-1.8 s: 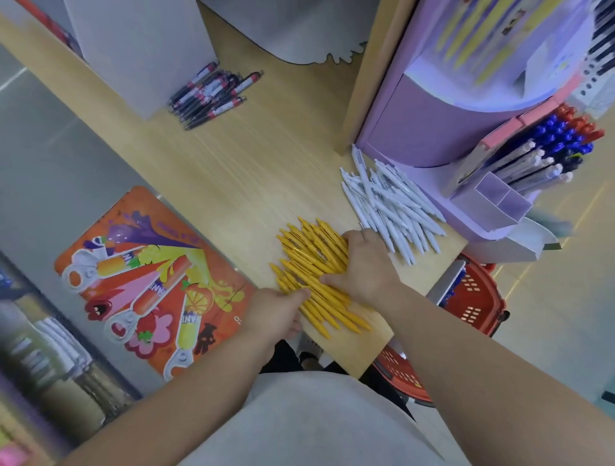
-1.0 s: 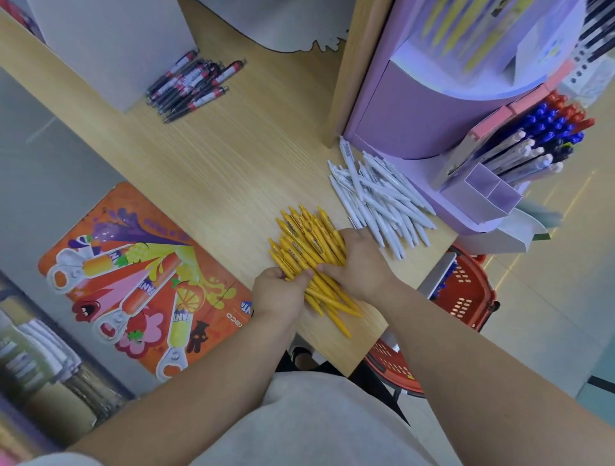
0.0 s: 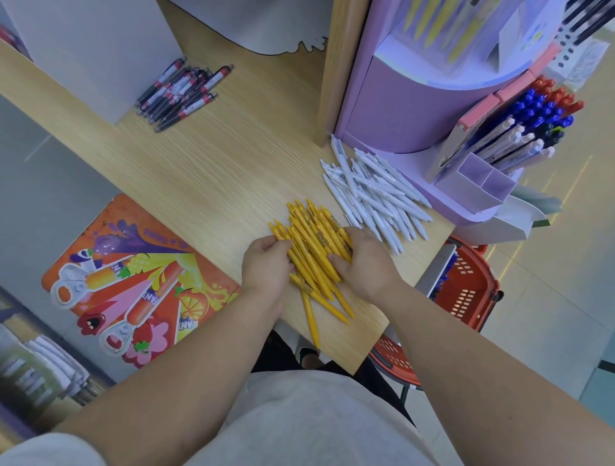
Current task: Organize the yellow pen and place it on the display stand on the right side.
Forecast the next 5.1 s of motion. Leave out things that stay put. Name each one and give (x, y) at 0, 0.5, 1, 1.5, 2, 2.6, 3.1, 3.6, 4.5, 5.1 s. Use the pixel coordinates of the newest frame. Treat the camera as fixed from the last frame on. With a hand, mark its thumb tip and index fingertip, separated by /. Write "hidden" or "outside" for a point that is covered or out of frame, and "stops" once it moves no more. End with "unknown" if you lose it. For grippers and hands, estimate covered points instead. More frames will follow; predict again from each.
bunch of yellow pens: (315, 248) (318, 242) (336, 227) (350, 232) (324, 228) (265, 246) (235, 284) (233, 300) (256, 280) (259, 278)
left hand: (287, 243)/(291, 242) (298, 245)/(295, 235) (299, 239)/(295, 233) (298, 238)/(276, 235) (360, 214)/(363, 220) (270, 213)/(274, 224) (242, 249)/(239, 259) (241, 265)/(240, 276) (266, 248)/(267, 253) (269, 246)/(268, 251)
right hand: (327, 254)/(338, 239) (334, 253)/(345, 241) (339, 249)/(355, 239) (349, 257)/(358, 252) (322, 254)/(326, 227) (328, 223)/(324, 227) (285, 320)/(313, 300) (319, 311)/(319, 306) (306, 244)/(328, 241) (307, 241)/(328, 241)

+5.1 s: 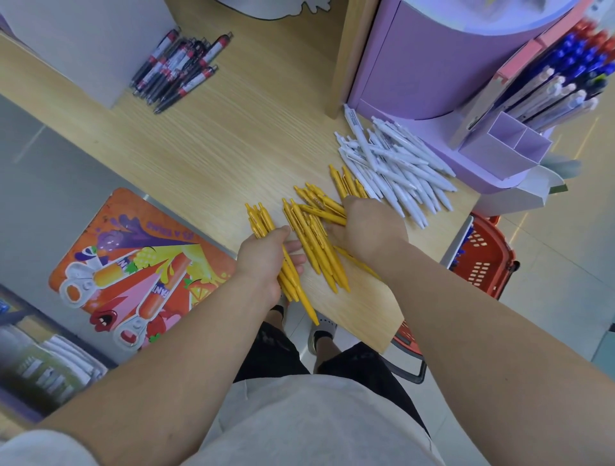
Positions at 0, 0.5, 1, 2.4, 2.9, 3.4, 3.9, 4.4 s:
bunch of yellow pens: (281, 261) (280, 260) (270, 257) outside outside outside outside outside
small bunch of yellow pens: (329, 207) (356, 193) (390, 213) outside outside outside outside outside
left hand: (288, 227)/(287, 232) (288, 228)/(287, 232) (278, 210)/(281, 229) outside outside outside outside outside
right hand: (327, 220)/(350, 218) (354, 207)/(371, 220) (378, 219)/(369, 222) outside outside outside outside outside

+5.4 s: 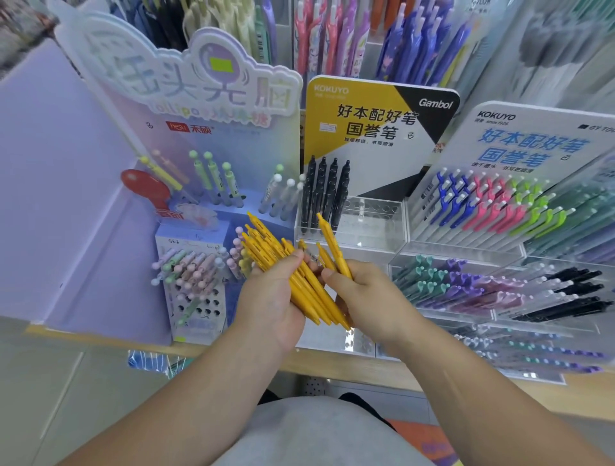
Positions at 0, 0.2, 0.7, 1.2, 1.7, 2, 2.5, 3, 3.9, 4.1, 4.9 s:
bunch of yellow pens: (291, 274) (290, 274) (287, 280) (274, 271) (259, 270) (254, 271) (236, 272) (235, 274) (241, 280) (251, 282) (232, 273)
small bunch of yellow pens: (334, 255) (332, 255) (310, 257) hidden hidden hidden hidden hidden hidden hidden hidden
yellow pen: hidden hidden hidden (356, 251) (356, 267) (346, 263) (321, 264) (314, 265) (304, 258) (297, 261) (298, 261)
left hand: (304, 254)/(304, 251) (306, 256)/(303, 250) (304, 261)/(298, 248) (282, 250)/(276, 240) (269, 250)/(264, 237) (265, 252)/(261, 237) (249, 254)/(244, 241) (246, 255)/(244, 241) (255, 260)/(249, 240) (272, 265)/(267, 251) (259, 259)/(254, 247)
right hand: (326, 269)/(317, 290) (327, 271)/(320, 290) (302, 270)/(294, 273) (357, 268)/(349, 275) (347, 250)/(346, 255) (347, 248)/(346, 241) (320, 259)/(324, 256) (302, 262)/(308, 260) (285, 264)/(299, 256) (292, 248)/(300, 271) (354, 241)/(354, 241)

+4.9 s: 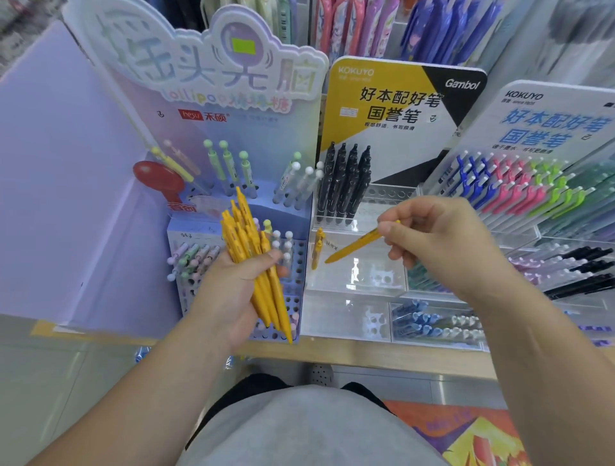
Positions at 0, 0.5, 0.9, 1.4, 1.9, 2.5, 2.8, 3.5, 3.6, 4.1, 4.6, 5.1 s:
bunch of yellow pens: (256, 265) (258, 270) (251, 270) (249, 271) (246, 273) (246, 272) (250, 271) (256, 268) (258, 267) (258, 267) (298, 263) (281, 259)
yellow pen: (360, 243) (327, 261) (326, 257) (322, 258) (316, 258) (318, 262) (313, 257) (315, 263) stops
yellow pen: hidden hidden hidden hidden hidden hidden hidden hidden hidden hidden (311, 298) (370, 226)
left hand: (282, 250)/(275, 238) (276, 253)/(276, 245) (270, 253)/(276, 245) (267, 253)/(272, 244) (264, 255)/(269, 248) (264, 255)/(269, 246) (268, 254)/(273, 245) (274, 251)/(277, 242) (276, 251)/(278, 241) (276, 250)/(279, 241) (333, 263)/(330, 250) (306, 243)/(303, 237)
right hand: (380, 228)/(380, 228) (333, 257)/(329, 253) (331, 251)/(327, 245) (324, 251)/(321, 252) (322, 247)/(317, 246) (321, 255)/(317, 255) (318, 247)/(311, 240) (321, 258)/(321, 252) (322, 258)/(320, 251) (322, 259)/(314, 259) (314, 244)/(326, 253) (388, 200)/(385, 194)

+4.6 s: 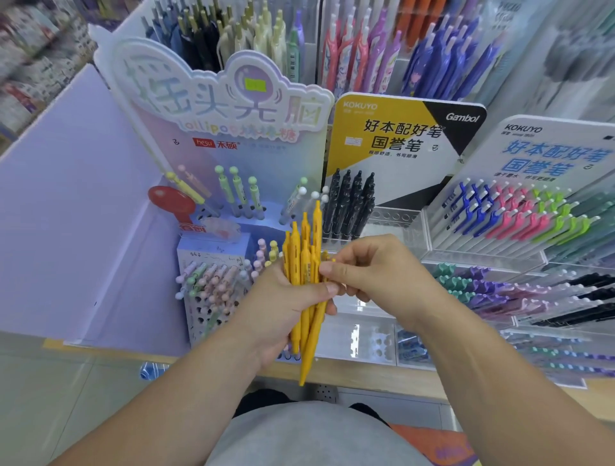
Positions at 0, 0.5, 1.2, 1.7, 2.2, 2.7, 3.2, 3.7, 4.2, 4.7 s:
bunch of yellow pens: (304, 286) (287, 281) (280, 284) (280, 282) (286, 283) (320, 292) (301, 305) (274, 299) (271, 294) (278, 293)
yellow pen: (315, 322) (375, 252) (342, 253) (335, 262) stops
yellow pen: hidden hidden hidden hidden hidden (337, 268) (387, 238) (343, 268) (334, 272) (331, 272)
left hand: (337, 287)/(334, 273) (311, 266)/(308, 260) (305, 268)/(302, 259) (302, 259)/(302, 261) (310, 261)/(311, 264) (353, 289)/(346, 285) (331, 293)/(334, 288) (301, 279)/(304, 286) (299, 274)/(302, 274) (306, 274)/(307, 271)
right hand: (319, 268)/(331, 277) (392, 226)/(389, 220) (350, 245)/(347, 232) (340, 258)/(337, 250) (343, 251)/(342, 242) (346, 242)/(343, 246) (404, 218)/(405, 213) (349, 268)/(349, 256) (339, 275)/(336, 265) (333, 279)/(335, 268)

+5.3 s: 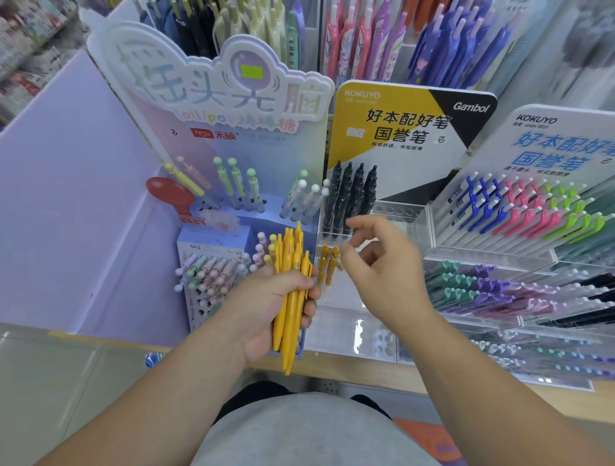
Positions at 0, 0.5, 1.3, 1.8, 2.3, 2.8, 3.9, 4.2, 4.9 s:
bunch of yellow pens: (291, 293) (320, 284) (277, 271) (271, 279) (272, 280) (306, 287) (285, 280) (285, 278) (298, 279)
yellow pen: hidden (334, 288) (373, 256) (338, 280) (331, 282) hidden (335, 282) stops
yellow pen: hidden hidden hidden hidden hidden (320, 287) (362, 245) (353, 255) (345, 259)
left hand: (313, 282)/(321, 274) (346, 271)/(356, 271) (298, 242)/(293, 256) (286, 267)/(293, 254) (290, 258)/(299, 250) (334, 286)/(337, 284) (300, 264)/(318, 260) (300, 265)/(318, 259) (318, 267)/(331, 258)
right hand: (344, 246)/(345, 229) (344, 241)/(346, 253) (386, 246)/(387, 236) (342, 281)/(341, 271) (326, 284)/(331, 273) (343, 247)/(342, 252) (371, 233)/(370, 221) (356, 250)/(357, 237) (340, 256)/(344, 240)

